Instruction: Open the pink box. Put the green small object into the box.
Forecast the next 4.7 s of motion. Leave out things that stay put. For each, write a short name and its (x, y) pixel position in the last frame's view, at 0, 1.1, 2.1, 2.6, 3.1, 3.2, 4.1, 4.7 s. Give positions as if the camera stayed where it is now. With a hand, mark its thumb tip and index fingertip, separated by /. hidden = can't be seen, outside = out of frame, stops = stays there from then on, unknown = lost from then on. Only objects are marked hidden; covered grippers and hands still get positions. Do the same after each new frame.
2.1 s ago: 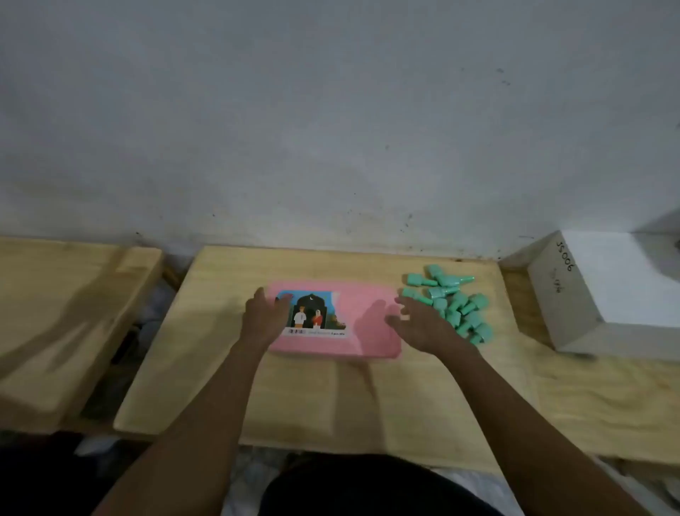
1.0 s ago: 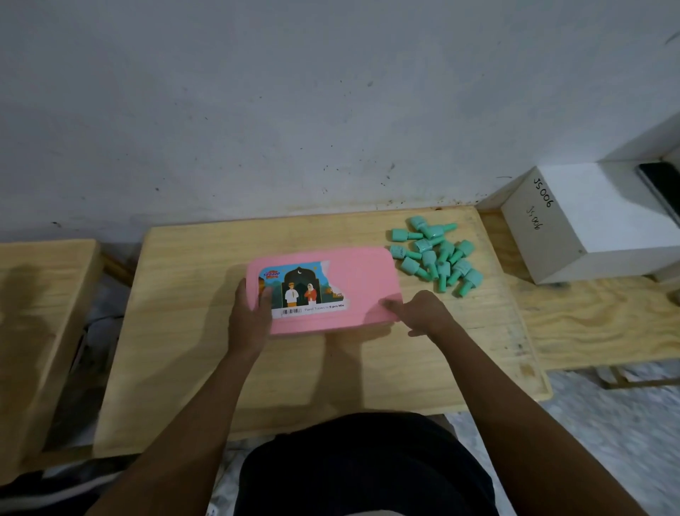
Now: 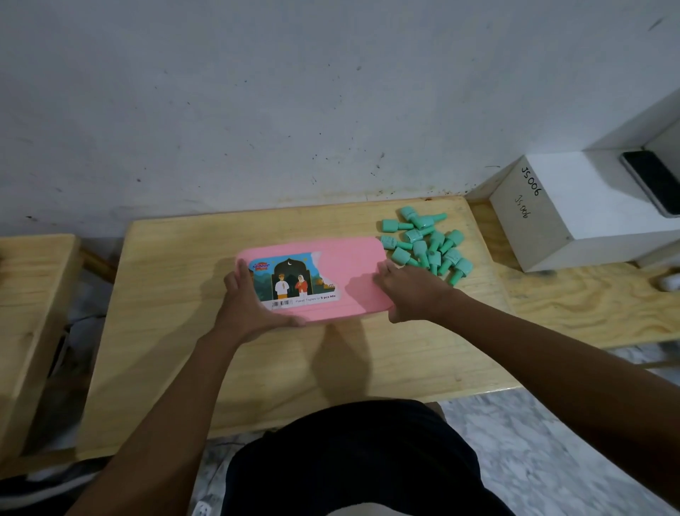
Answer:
pink box lid with picture sticker: (314, 281) (316, 281) (315, 264) (276, 215) (258, 220) (250, 222) (201, 282) (209, 279)
left hand: (307, 322)/(242, 257) (283, 329)/(248, 290) (284, 318)/(253, 298) (273, 308)/(255, 300) (222, 287)/(226, 293) (178, 270)/(185, 287) (191, 324)/(196, 342) (222, 330)/(195, 318)
right hand: (391, 310)/(380, 276) (382, 310)/(382, 262) (377, 242)/(373, 244) (352, 189)/(349, 194) (309, 203)/(309, 204) (301, 203)/(300, 205) (305, 265)/(312, 240) (327, 274)/(325, 239)

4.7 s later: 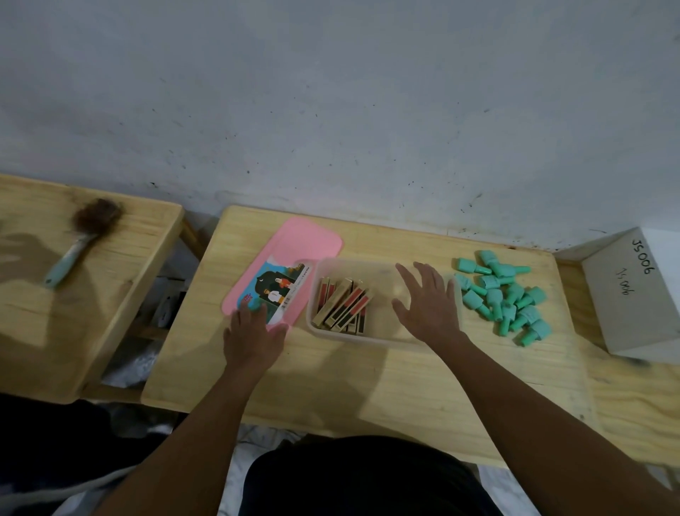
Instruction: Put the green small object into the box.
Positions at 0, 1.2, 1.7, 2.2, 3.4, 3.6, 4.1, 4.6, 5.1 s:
small green bottle: (476, 303) (476, 303) hidden hidden (467, 264) (451, 264) (409, 274) (413, 280) (418, 279)
small green bottle: (535, 332) (535, 332) (535, 332) (543, 332) (519, 290) (482, 282) (438, 286) stops
left hand: (284, 325)/(262, 306) (343, 275)/(332, 263) (513, 313)/(505, 299) (499, 309)/(482, 314) (479, 265)/(467, 268) (452, 261)/(442, 262) (415, 271)/(403, 277) (421, 282)/(411, 289) (425, 281)/(418, 282)
right hand: (396, 299)/(401, 264) (493, 314)/(496, 307) (544, 338)/(549, 329) (532, 333)/(553, 322) (528, 287)/(523, 291) (491, 281)/(493, 283) (440, 283)/(442, 283) (447, 283)/(447, 280) (447, 282)/(451, 281)

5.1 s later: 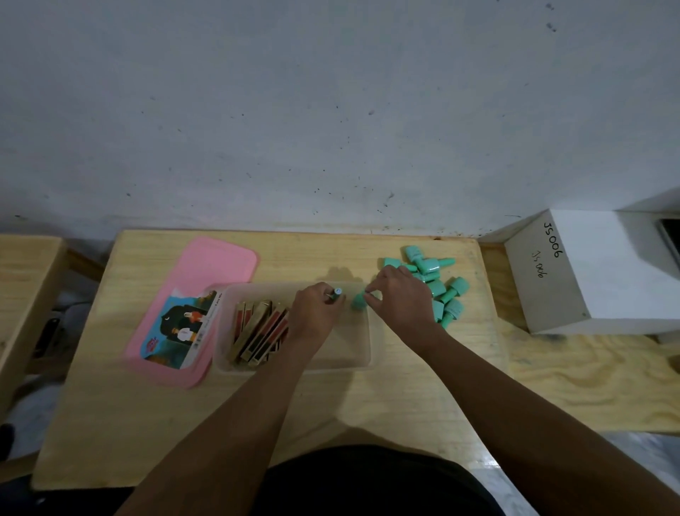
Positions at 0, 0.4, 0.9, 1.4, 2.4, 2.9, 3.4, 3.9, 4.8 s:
small green bottle: (431, 315) (431, 315) (431, 315) (431, 315) (431, 315) (437, 313) (403, 310) (341, 308) (343, 302)
small green bottle: (452, 312) (452, 312) (452, 312) (452, 312) (459, 312) (482, 315) (447, 303) (383, 310) (362, 309)
left hand: (344, 295)/(338, 297) (340, 303)/(337, 295) (340, 303)/(339, 292) (346, 303)/(340, 293) (437, 325)/(423, 319) (436, 310)/(426, 312) (405, 302)/(399, 296) (343, 292)/(326, 309) (350, 306)/(340, 314)
right hand: (367, 293)/(371, 291) (366, 295)/(369, 287) (363, 296)/(369, 295) (375, 289)/(378, 282) (461, 319)/(464, 323) (494, 317)/(490, 311) (463, 304)/(461, 291) (390, 306)/(391, 293) (369, 311)/(372, 299)

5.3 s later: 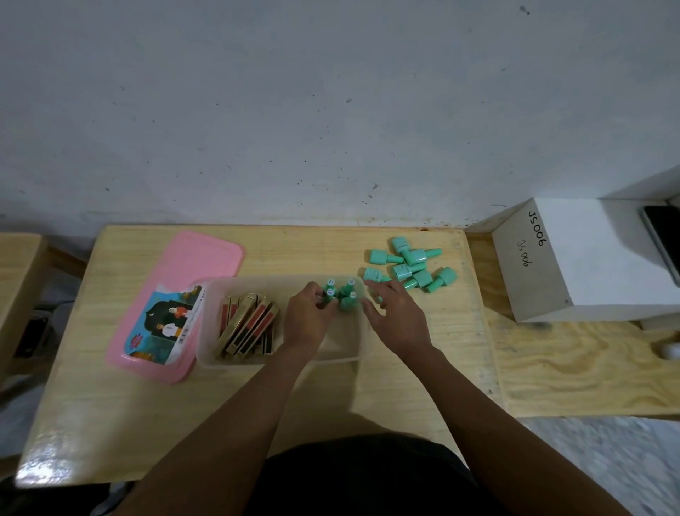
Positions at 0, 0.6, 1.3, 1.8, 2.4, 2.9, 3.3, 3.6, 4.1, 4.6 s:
small green bottle: (390, 299) (390, 299) (394, 303) (413, 294) (342, 289) (320, 312) (326, 314) (331, 305) stops
small green bottle: (442, 279) (442, 279) (441, 288) (442, 296) (383, 304) (348, 311) stops
left hand: (336, 300)/(326, 298) (365, 291)/(355, 282) (389, 299)/(392, 293) (414, 285)/(411, 289) (345, 282)/(345, 272) (322, 307)/(315, 299) (330, 320)/(327, 307) (333, 310)/(332, 296) (335, 310)/(332, 298) (335, 299)/(325, 291)
right hand: (363, 298)/(366, 280) (452, 301)/(449, 295) (442, 292)/(443, 277) (447, 289)/(443, 284) (387, 297)/(387, 290) (346, 316)/(348, 307) (354, 309)/(358, 298) (356, 307)/(360, 297) (355, 309)/(359, 298) (402, 302)/(404, 295)

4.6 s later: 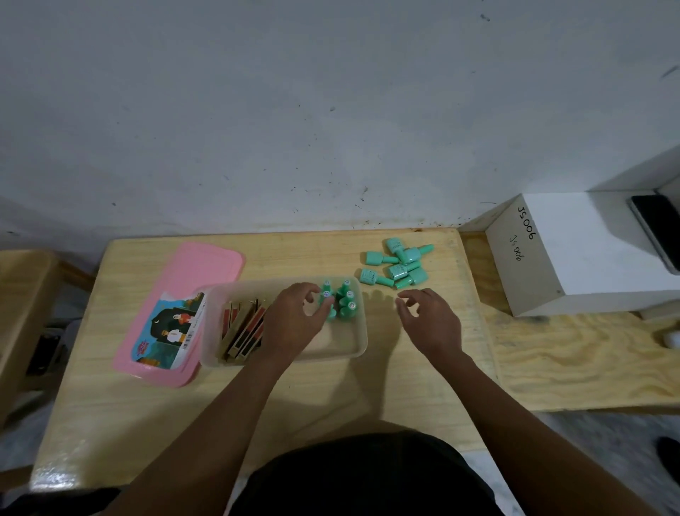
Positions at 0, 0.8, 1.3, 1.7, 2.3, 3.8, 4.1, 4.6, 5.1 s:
small green bottle: (374, 278) (378, 277) (386, 269) (394, 261) (323, 292) (331, 319) stops
small green bottle: (413, 278) (411, 286) (430, 285) (417, 277) (349, 320) stops
left hand: (330, 298)/(321, 291) (381, 280)/(382, 270) (393, 268)/(387, 260) (401, 256)/(394, 251) (328, 280)/(320, 281) (337, 325)/(329, 319) (344, 308)/(326, 302) (380, 259)/(376, 247) (385, 258)/(386, 253)
right hand: (397, 299)/(399, 293) (413, 288)/(414, 276) (438, 276)/(434, 284) (432, 263)/(423, 266) (353, 319)/(351, 307) (352, 317)/(352, 305) (397, 295)/(395, 289) (420, 274)/(423, 265) (408, 270)/(411, 265)

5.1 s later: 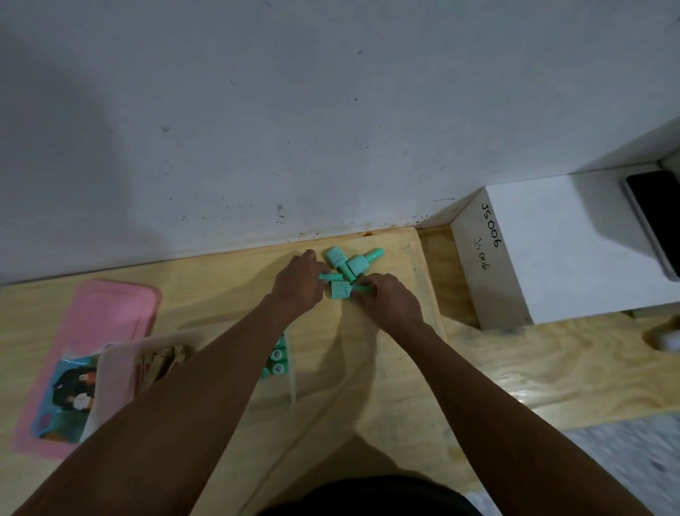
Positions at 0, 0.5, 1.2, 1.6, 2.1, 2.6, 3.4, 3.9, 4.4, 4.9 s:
small green bottle: (324, 277) (313, 274) (231, 322) (210, 369) (218, 410) (246, 402) (253, 392) (251, 389) (245, 406) hidden
small green bottle: (347, 289) (359, 294) (289, 337) (274, 385) (274, 388) (273, 387) (279, 383) stops
left hand: (326, 277)/(329, 267) (314, 267)/(311, 260) (231, 309)/(241, 313) (213, 352)/(221, 348) (220, 400)/(232, 380) (249, 405)/(259, 390) (263, 397)/(260, 378) (257, 391)/(255, 374) (251, 368)/(241, 356) (342, 278)/(345, 246)
right hand: (354, 289)/(360, 278) (367, 295)/(373, 289) (301, 329)/(300, 320) (279, 379)/(278, 362) (274, 388)/(274, 373) (276, 389)/(281, 371) (285, 388)/(286, 375) (287, 387)/(289, 362) (336, 335)/(336, 322) (384, 262)/(377, 243)

